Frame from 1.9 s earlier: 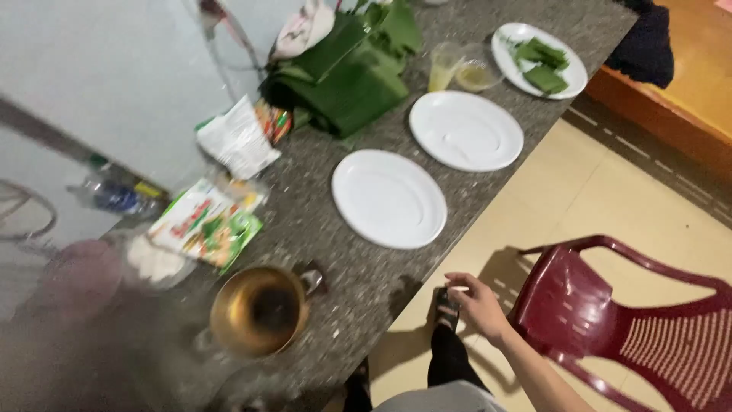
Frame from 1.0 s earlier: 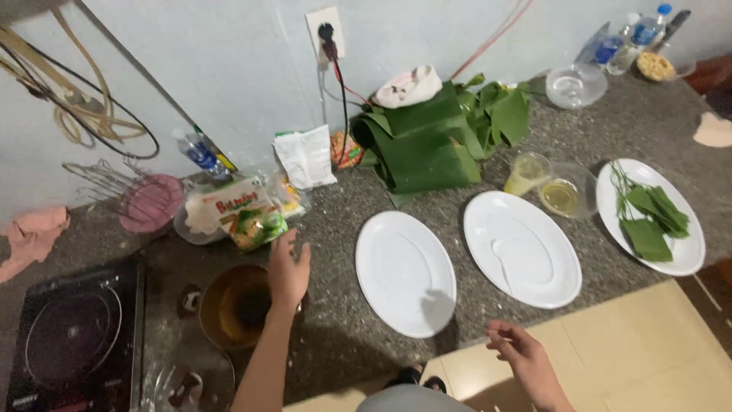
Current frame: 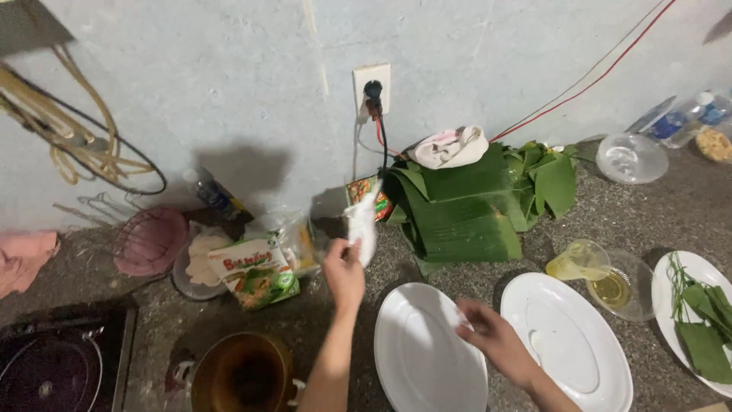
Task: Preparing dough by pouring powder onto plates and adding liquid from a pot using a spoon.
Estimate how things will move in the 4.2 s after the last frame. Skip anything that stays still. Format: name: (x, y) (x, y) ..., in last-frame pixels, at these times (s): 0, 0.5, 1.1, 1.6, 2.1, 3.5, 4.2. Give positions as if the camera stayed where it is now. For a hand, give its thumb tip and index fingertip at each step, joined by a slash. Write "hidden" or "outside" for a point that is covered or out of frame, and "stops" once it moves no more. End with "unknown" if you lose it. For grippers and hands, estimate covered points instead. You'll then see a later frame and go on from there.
white powder packet with printed text: (363, 227) (465, 324) (535, 375) (518, 374) (500, 377) (475, 405) (459, 396)
left hand: (358, 241)/(357, 249) (372, 276)/(356, 252) (237, 256)/(248, 266) (248, 252)/(254, 246) (443, 402)/(449, 360) outside/(455, 402) outside/(433, 395)
right hand: (457, 327)/(455, 305) (459, 356)/(451, 325) (518, 404)/(522, 355) (508, 404)/(512, 355) (494, 400)/(487, 364) outside/(477, 379) (463, 405)/(459, 360)

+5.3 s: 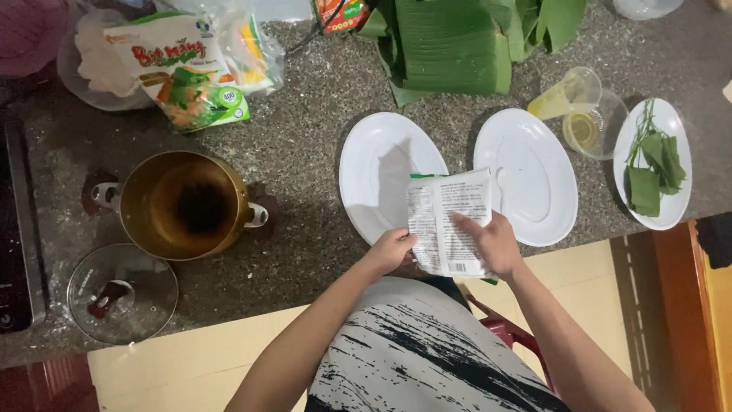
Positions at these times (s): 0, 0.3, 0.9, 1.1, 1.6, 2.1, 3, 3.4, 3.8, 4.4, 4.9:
white powder packet with printed text: (450, 224) (446, 226) (444, 226) (443, 227) (437, 228) (446, 233) (442, 238) (436, 232) (439, 226) (450, 231) (446, 238)
left hand: (424, 234)/(425, 242) (420, 238)/(421, 247) (425, 249)/(425, 250) (424, 248)/(423, 248) (426, 250)/(417, 246) (433, 248)/(418, 242) (432, 250)/(417, 247) (429, 244)/(414, 243) (430, 236)/(412, 233) (441, 242)/(418, 235) (439, 235)/(432, 239)
right hand: (447, 212)/(451, 219) (437, 217)/(445, 227) (439, 220)/(452, 225) (438, 219)/(451, 224) (437, 221)/(449, 223) (450, 223)/(456, 225) (446, 227)/(451, 226) (440, 223)/(444, 219) (445, 218)/(448, 213) (452, 220)/(459, 218) (441, 225)/(439, 229)

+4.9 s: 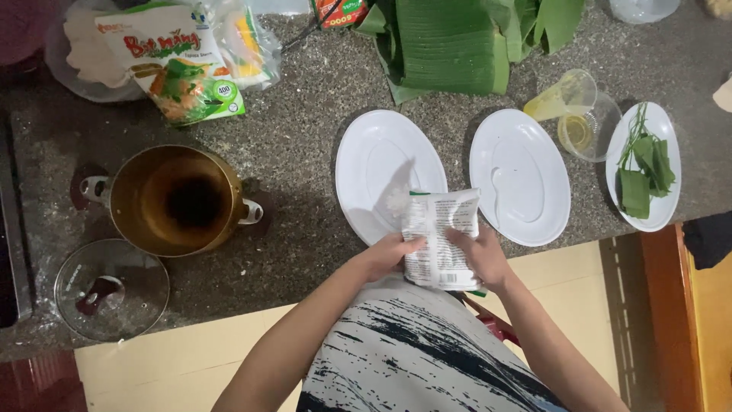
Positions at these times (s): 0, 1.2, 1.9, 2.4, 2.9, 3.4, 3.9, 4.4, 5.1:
white powder packet with printed text: (441, 239) (435, 241) (440, 239) (439, 241) (455, 252) (439, 246) (435, 241) (443, 241) (434, 249)
left hand: (435, 236)/(428, 240) (431, 220)/(428, 226) (440, 209)/(428, 223) (427, 204)/(421, 221) (454, 230)/(438, 245) (446, 224)/(426, 241) (447, 226)/(436, 235) (445, 203)/(427, 219) (433, 218)/(415, 226)
right hand: (437, 227)/(435, 230) (437, 232)/(434, 234) (436, 224)/(436, 232) (441, 226)/(439, 230) (456, 239)/(453, 242) (442, 236)/(441, 232) (440, 231)/(441, 225) (440, 225)/(437, 229) (436, 235)/(434, 235)

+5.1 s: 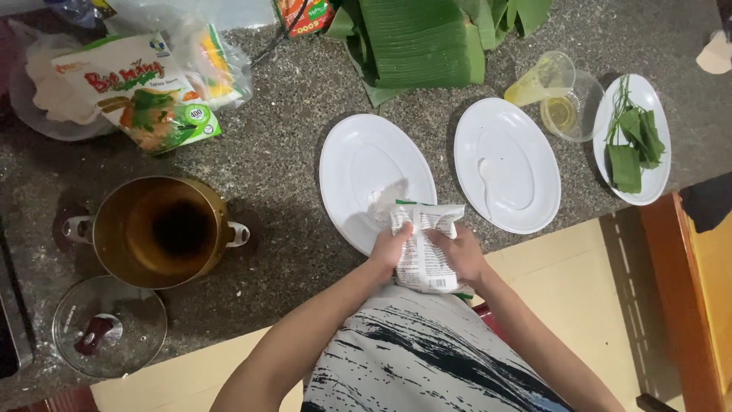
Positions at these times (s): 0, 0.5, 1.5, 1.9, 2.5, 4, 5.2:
white powder packet with printed text: (428, 246) (416, 241) (438, 245) (452, 244) (309, 49) (232, 8) (232, 8)
small white plastic spoon: (485, 182) (485, 182) (485, 182) (485, 182) (485, 182) (412, 205) (410, 205)
left hand: (422, 216)/(407, 224) (423, 210)/(416, 225) (445, 266)/(440, 252) (424, 258)/(413, 244) (281, 65)/(271, 66) (310, 288)/(312, 267) (254, 258)/(261, 252)
right hand: (428, 232)/(426, 232) (419, 229)/(416, 222) (437, 229)/(429, 226) (459, 240)/(450, 228) (466, 237)/(459, 220) (430, 220)/(427, 214) (431, 211)/(424, 205)

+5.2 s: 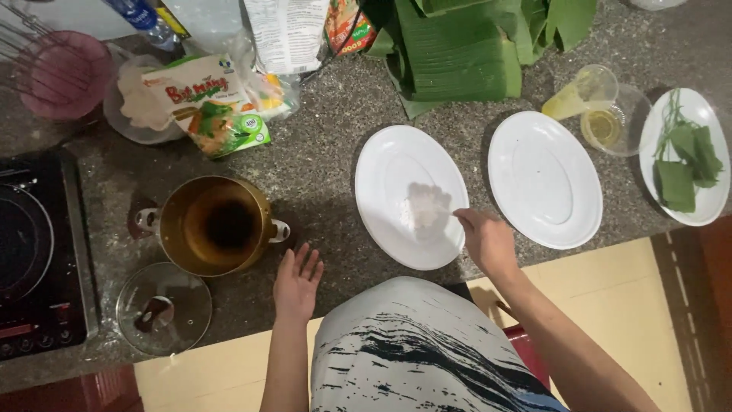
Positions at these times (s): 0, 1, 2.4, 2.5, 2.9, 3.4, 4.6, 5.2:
small white plastic spoon: (439, 212) (428, 216) (334, 210) (326, 213) (326, 219) (352, 206) (443, 214) (440, 218)
golden two-handled pot with scorched bottom: (215, 227) (240, 232) (252, 237) (257, 236) (279, 230) (323, 201) (343, 197) (344, 202)
left hand: (290, 252)/(296, 248) (292, 284)/(296, 276) (237, 298)/(248, 309) (240, 298)/(247, 303) (245, 288)/(251, 298) (265, 249)/(270, 265) (283, 243)/(288, 254) (283, 247)/(288, 254)
right hand: (461, 217)/(454, 212) (455, 222)/(441, 216) (367, 224)/(358, 219) (360, 227)/(354, 222) (362, 225)/(364, 230) (386, 215)/(386, 220) (474, 233)/(472, 235) (471, 231)/(469, 234)

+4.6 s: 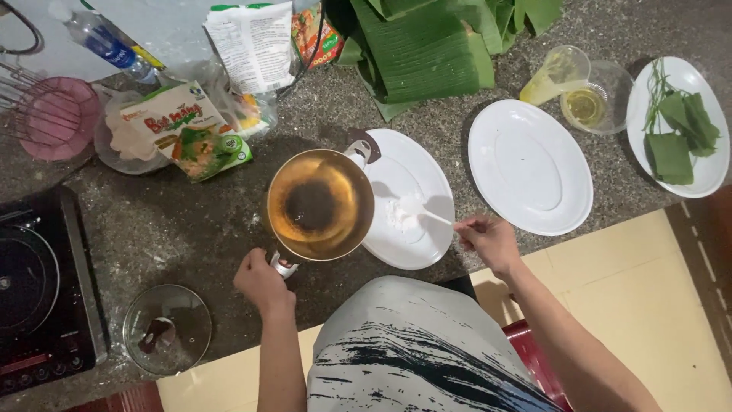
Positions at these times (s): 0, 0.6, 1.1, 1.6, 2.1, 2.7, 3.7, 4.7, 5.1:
small white plastic spoon: (426, 212) (425, 215) (424, 198) (369, 215) (373, 219) (427, 216) (364, 221) (422, 214) (424, 213)
golden two-handled pot with scorched bottom: (320, 205) (321, 210) (325, 209) (343, 211) (344, 210) (324, 216) (336, 213) (301, 220) (261, 233)
left hand: (266, 255)/(270, 266) (266, 259)/(269, 266) (270, 258)/(273, 265) (283, 256)/(287, 266) (283, 254)/(287, 264) (270, 264)/(277, 274) (276, 259)/(285, 266) (250, 274)/(252, 286) (229, 296)/(231, 301)
right hand: (458, 227)/(457, 229) (457, 226)/(457, 229) (456, 217)/(454, 222) (402, 222)/(402, 227) (412, 231)/(412, 236) (456, 228)/(459, 232) (395, 226)/(396, 228) (453, 228)/(456, 233) (454, 226)/(454, 227)

